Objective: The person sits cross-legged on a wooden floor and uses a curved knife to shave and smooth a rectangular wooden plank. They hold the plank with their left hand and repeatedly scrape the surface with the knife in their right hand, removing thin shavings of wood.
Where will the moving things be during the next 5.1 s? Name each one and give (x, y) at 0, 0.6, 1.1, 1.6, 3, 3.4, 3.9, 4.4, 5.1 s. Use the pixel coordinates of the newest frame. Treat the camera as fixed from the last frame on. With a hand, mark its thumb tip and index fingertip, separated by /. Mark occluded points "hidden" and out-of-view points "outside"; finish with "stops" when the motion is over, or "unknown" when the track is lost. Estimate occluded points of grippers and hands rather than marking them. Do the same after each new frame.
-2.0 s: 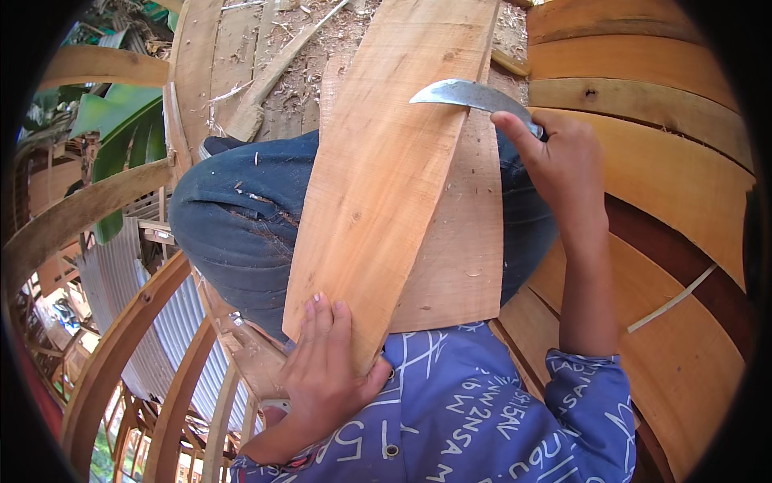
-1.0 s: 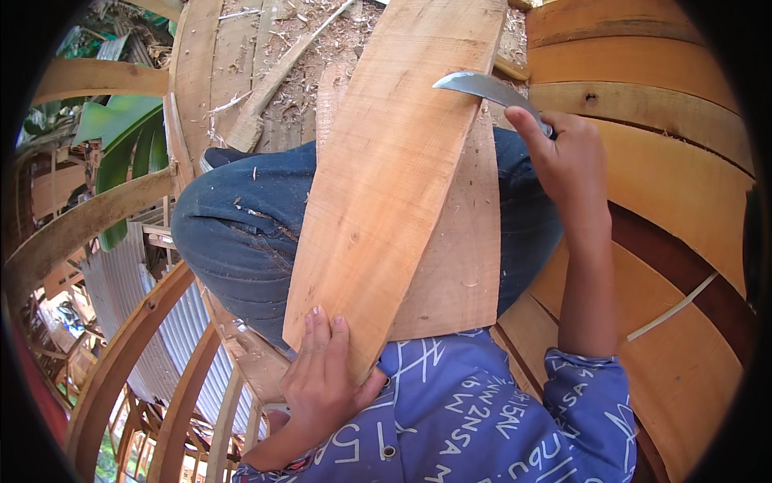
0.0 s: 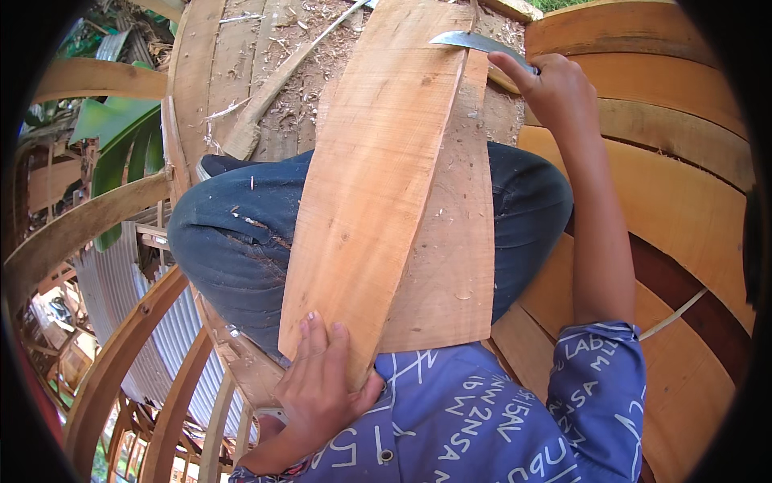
long light wooden plank: (376, 167) (389, 169) (374, 164) (371, 171) (302, 140) (279, 183) (269, 193) (287, 147) (359, 149)
curved steel knife: (490, 46) (515, 12) (492, 95) (488, 82) (451, 48) (469, 57) (478, 74) (496, 63) (365, 246)
left hand: (371, 366)/(336, 326) (367, 370)/(334, 330) (361, 366)/(329, 327) (364, 365)/(333, 326) (276, 350)/(250, 321) (276, 345)/(250, 311) (274, 338)/(253, 305) (277, 328)/(263, 300) (331, 362)/(305, 327)
right hand: (486, 58)/(541, 91) (517, 30)/(526, 92) (503, 110)/(524, 142) (487, 94)/(528, 127) (446, 64)/(451, 68) (462, 90)/(465, 100) (478, 115)/(482, 119) (493, 80)/(493, 101) (370, 274)/(411, 266)

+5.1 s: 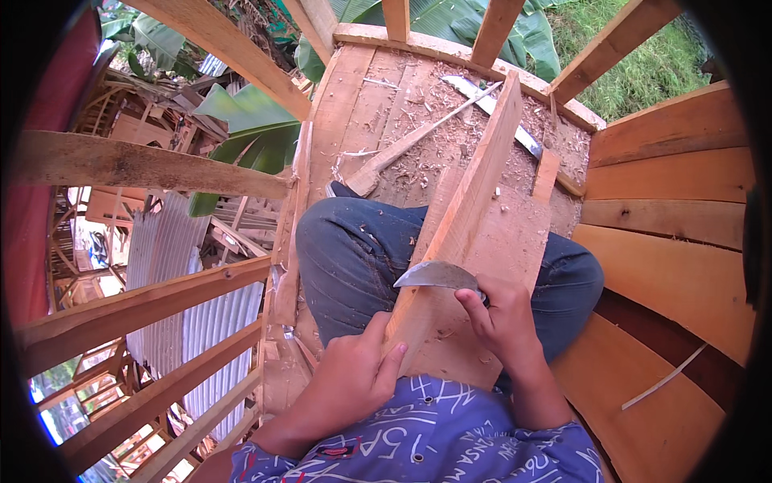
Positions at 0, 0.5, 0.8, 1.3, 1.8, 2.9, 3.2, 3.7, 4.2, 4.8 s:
long light wooden plank: (468, 208) (473, 209) (478, 213) (473, 211) (487, 226) (487, 224) (489, 209) (497, 226) (503, 220) (497, 219)
curved steel knife: (451, 277) (454, 284) (476, 251) (472, 245) (548, 180) (557, 207) (499, 220) (552, 199) (510, 242) (531, 211)
left hand: (403, 349)/(390, 321) (415, 358)/(396, 337) (419, 360)/(401, 341) (414, 361)/(394, 348) (422, 369)/(400, 356) (420, 369)/(404, 350) (423, 367)/(406, 350) (418, 370)/(404, 351) (418, 369)/(410, 334) (417, 367)/(411, 333)
right hand: (451, 294)/(477, 302) (450, 298)/(490, 302) (470, 267)/(505, 280) (469, 259)/(501, 266) (548, 193)/(548, 219) (560, 218)/(558, 243) (503, 233)/(523, 245) (558, 207)/(556, 236) (511, 254)/(520, 269) (531, 220)/(542, 244)

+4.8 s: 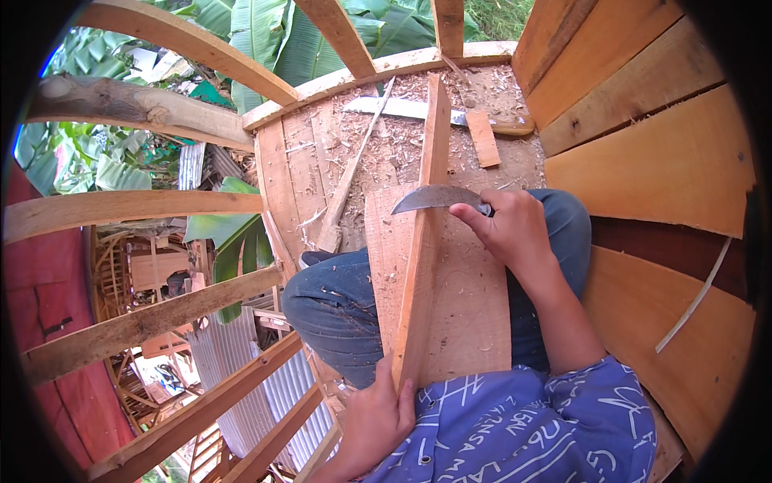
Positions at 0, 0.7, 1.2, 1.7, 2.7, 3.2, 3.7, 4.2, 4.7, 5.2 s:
long light wooden plank: (427, 223) (438, 219) (432, 216) (480, 217) (457, 218) (453, 213) (439, 227) (438, 263) (433, 260) (430, 260)
curved steel knife: (454, 197) (474, 116) (457, 127) (496, 55) (512, 69) (488, 97) (527, 80) (494, 94) (454, 317) (452, 334)
left hand: (407, 385)/(392, 358) (413, 385)/(396, 361) (417, 385)/(395, 368) (425, 385)/(407, 362) (425, 384)/(406, 356) (429, 384)/(408, 355) (427, 377)/(407, 348) (425, 404)/(409, 368) (421, 404)/(402, 375) (427, 395)/(409, 368)
right hand: (450, 210)/(489, 217) (479, 133)/(503, 165) (455, 143)/(493, 158) (502, 65)/(531, 106) (514, 86)/(530, 127) (493, 106)/(516, 135) (530, 86)/(535, 128) (498, 109)/(523, 140) (452, 330)/(485, 323) (442, 351)/(489, 333)

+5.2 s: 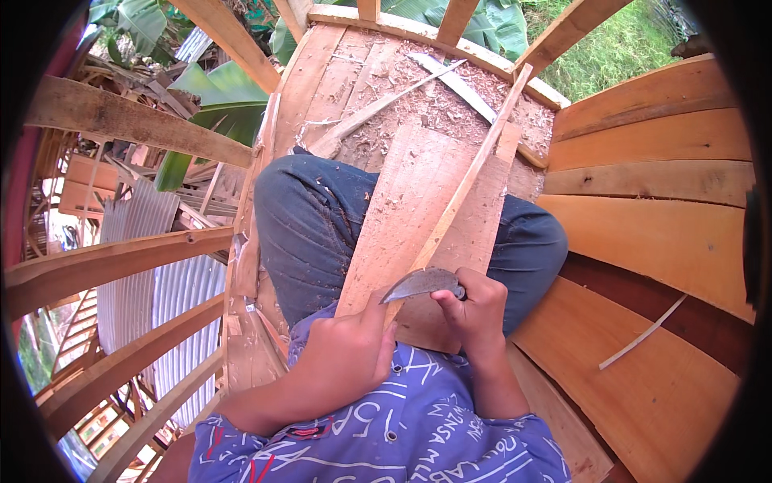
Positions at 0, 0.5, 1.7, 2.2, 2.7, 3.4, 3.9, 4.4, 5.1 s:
long light wooden plank: (461, 196) (471, 211) (472, 205) (475, 206) (482, 208) (474, 202) (468, 194) (466, 186) (471, 196)
curved steel knife: (432, 281) (534, 202) (506, 244) (484, 235) (544, 163) (518, 178) (551, 122) (529, 124) (532, 156)
left hand: (391, 333)/(383, 296) (394, 344)/(397, 300) (398, 335)/(401, 288) (400, 338)/(404, 290) (399, 341)/(404, 296) (392, 341)/(398, 289) (394, 336)/(393, 287) stops
right hand: (421, 293)/(462, 297) (526, 215)/(526, 246) (501, 248)/(506, 271) (472, 244)/(501, 264) (541, 180)/(536, 215) (504, 188)/(517, 219) (546, 140)/(541, 177) (530, 131)/(537, 168) (537, 166)/(527, 201)

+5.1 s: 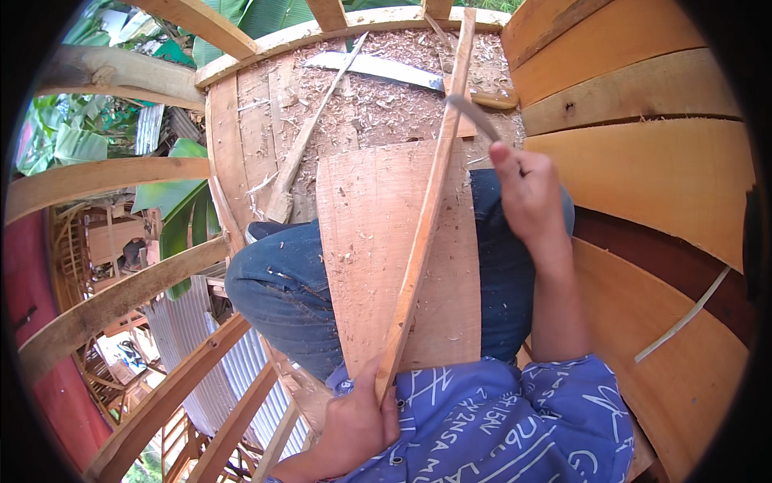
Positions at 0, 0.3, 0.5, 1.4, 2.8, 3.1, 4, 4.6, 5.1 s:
long light wooden plank: (431, 205) (421, 203) (419, 203) (427, 202) (396, 218) (396, 213) (399, 216) (401, 210) (404, 218)
curved steel knife: (482, 123) (445, 168) (443, 162) (518, 55) (444, 117) (464, 98) (454, 154) (401, 259) (448, 163)
left hand: (391, 394)/(372, 354) (385, 393)/(367, 355) (385, 391)/(366, 358) (387, 393)/(366, 365) (358, 379)/(345, 337) (355, 379)/(344, 336) (351, 375)/(343, 340) (353, 377)/(344, 342) (360, 380)/(350, 344)
right hand: (490, 141)/(501, 178) (444, 186)/(484, 201) (438, 180)/(487, 187) (505, 77)/(521, 129) (454, 135)/(475, 162) (471, 117)/(484, 155) (454, 168)/(475, 190) (402, 277)/(453, 260) (452, 171)/(488, 187)

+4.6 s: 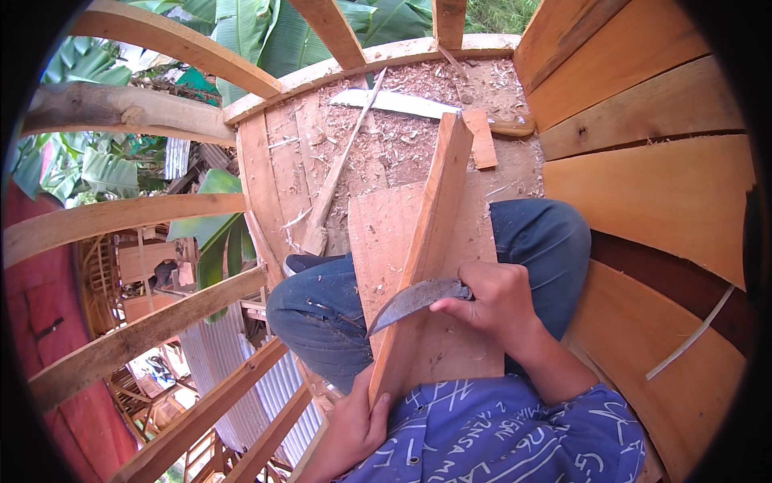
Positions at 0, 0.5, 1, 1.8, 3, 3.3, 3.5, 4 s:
long light wooden plank: (427, 248) (429, 254) (444, 275) (419, 285) (425, 283) (432, 279) (431, 275) hidden
curved steel knife: (427, 293) (467, 203) (505, 201) (491, 223) (488, 304) (576, 219) (488, 302) (498, 270)
left hand: (384, 398)/(377, 367) (391, 400)/(382, 368) (406, 407)/(398, 367) (424, 411)/(361, 352) (422, 408)/(369, 348) stops
right hand: (428, 310)/(474, 293) (470, 212)/(505, 222) (484, 246)/(475, 232) (461, 278)/(467, 245) (490, 317)/(538, 325) (565, 245)/(599, 270) (493, 317)/(542, 325) (493, 286)/(548, 292)

